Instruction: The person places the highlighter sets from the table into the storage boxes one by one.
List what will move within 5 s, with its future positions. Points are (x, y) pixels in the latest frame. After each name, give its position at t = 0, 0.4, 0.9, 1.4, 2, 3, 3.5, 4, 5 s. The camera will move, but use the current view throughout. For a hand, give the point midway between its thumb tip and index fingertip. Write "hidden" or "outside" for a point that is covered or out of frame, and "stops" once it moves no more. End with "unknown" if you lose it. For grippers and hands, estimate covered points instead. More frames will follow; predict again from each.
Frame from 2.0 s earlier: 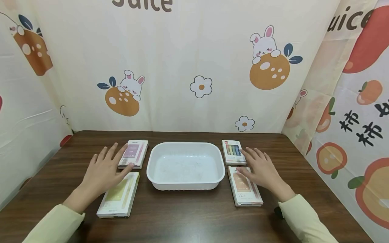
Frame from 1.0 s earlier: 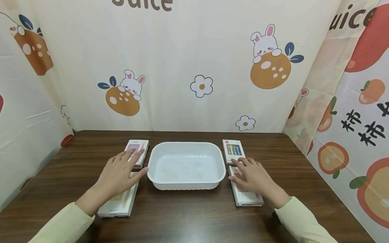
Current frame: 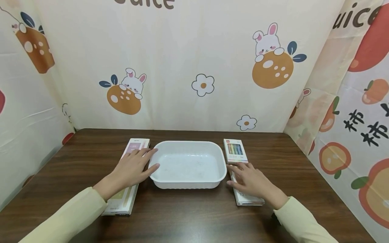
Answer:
orange highlighter box: (247, 186) (247, 186) (247, 186) (248, 185) (248, 184) (248, 172) (244, 163) (235, 158) (212, 158)
right hand: (228, 175) (228, 177) (230, 177) (229, 177) (230, 176) (231, 161) (227, 151) (217, 148) (195, 149)

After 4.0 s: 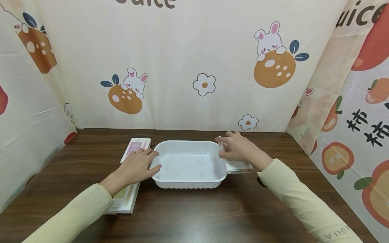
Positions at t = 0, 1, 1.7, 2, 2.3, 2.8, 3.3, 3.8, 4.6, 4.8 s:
orange highlighter box: (236, 158) (213, 158) (209, 162) (208, 163) (207, 165) stops
right hand: (218, 148) (196, 149) (192, 152) (192, 153) (191, 155) (192, 158) (191, 160) (190, 161) (191, 159) (192, 156)

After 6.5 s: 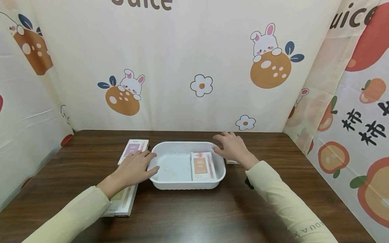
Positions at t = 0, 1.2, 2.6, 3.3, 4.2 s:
right hand: (214, 143) (228, 145) (226, 148) (226, 148) (230, 144)

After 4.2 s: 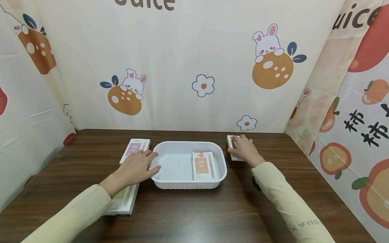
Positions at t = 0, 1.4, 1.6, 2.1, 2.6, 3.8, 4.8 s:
multicolor highlighter box: (239, 148) (229, 148) (226, 149) (218, 152) (209, 153) (205, 163) (205, 163)
right hand: (231, 144) (222, 145) (218, 147) (209, 151) (200, 153) (196, 162) (195, 163)

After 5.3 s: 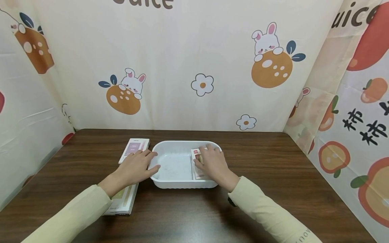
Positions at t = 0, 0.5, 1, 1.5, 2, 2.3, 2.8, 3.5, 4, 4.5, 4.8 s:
left hand: (156, 162) (156, 162) (156, 162) (156, 161) (157, 160) (156, 159) (145, 157) (136, 170) (136, 175) stops
right hand: (198, 156) (205, 151) (214, 151) (216, 153) stops

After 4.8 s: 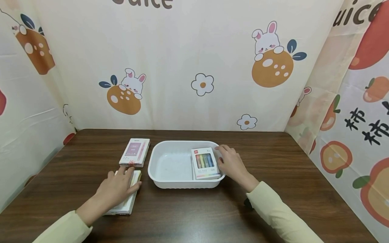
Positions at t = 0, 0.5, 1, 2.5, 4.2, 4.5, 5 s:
yellow highlighter box: (121, 192) (121, 192) (120, 192) (130, 175) (168, 154) (172, 155) (174, 160)
left hand: (135, 178) (134, 178) (134, 177) (142, 161) (178, 144) (182, 144) (184, 148)

